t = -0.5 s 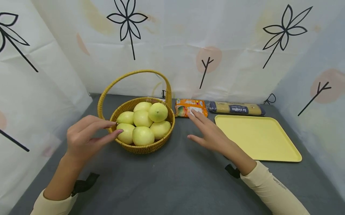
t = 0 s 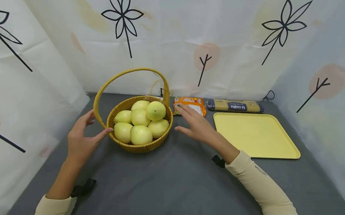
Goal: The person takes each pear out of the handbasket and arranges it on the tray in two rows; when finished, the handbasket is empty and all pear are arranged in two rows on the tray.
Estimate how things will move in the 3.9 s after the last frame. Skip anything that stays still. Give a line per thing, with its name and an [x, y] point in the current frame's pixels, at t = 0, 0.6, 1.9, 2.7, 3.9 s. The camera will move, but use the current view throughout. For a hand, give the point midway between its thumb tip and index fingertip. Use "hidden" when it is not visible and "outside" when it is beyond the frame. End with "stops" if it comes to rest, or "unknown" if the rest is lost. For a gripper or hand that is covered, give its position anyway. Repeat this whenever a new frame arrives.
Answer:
yellow-green pear: [156, 111] [156, 111] [169, 110] [223, 104] hidden
left hand: [101, 121] [108, 129] stops
right hand: [175, 118] [162, 114] [168, 110] [222, 101] [209, 102]

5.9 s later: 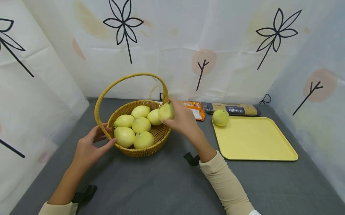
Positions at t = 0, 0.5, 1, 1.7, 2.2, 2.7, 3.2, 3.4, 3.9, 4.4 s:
yellow-green pear: [167, 113] [172, 114] [176, 112] [213, 100] [232, 101] [240, 109] [238, 117] stops
right hand: [164, 110] [168, 111] [174, 110] [213, 96] [233, 97] [241, 104] [240, 113] [240, 114] [240, 112] [236, 96]

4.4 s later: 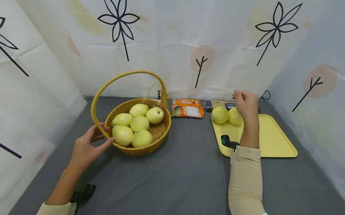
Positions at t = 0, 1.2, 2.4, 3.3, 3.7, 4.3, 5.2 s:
yellow-green pear: [142, 139] [142, 138] [143, 134] [188, 129] [216, 124] [231, 132] [251, 124]
right hand: [235, 94] [138, 137] [143, 132] [188, 128] [213, 122] [231, 129] [257, 119]

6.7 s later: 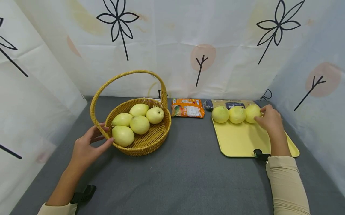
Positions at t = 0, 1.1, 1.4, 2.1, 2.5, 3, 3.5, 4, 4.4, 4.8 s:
yellow-green pear: [155, 115] [155, 115] [155, 115] [155, 115] [153, 117] [154, 120] [153, 113] [159, 110] [161, 114] [167, 114]
right hand: [260, 114] [242, 107] [211, 110] [156, 115] [151, 119] [150, 121] [146, 117] [152, 112] [160, 116] [164, 113]

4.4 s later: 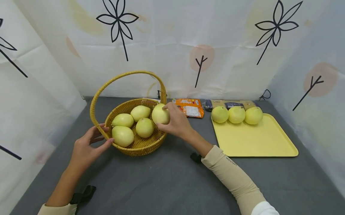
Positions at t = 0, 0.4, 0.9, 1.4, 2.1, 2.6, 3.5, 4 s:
yellow-green pear: [161, 114] [167, 114] [175, 116] [186, 120] [213, 127] [232, 132] [243, 136] [263, 133]
right hand: [159, 116] [164, 113] [173, 115] [183, 120] [212, 126] [231, 133] [242, 135] [264, 131]

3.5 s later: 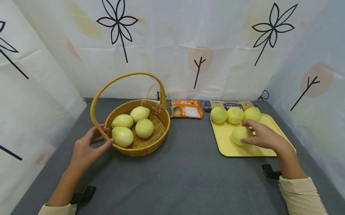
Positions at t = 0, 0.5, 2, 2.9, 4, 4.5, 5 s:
yellow-green pear: [241, 136] [261, 133] [266, 115] stops
right hand: [241, 134] [262, 131] [271, 112] [273, 104] [189, 107] [157, 116] [144, 126]

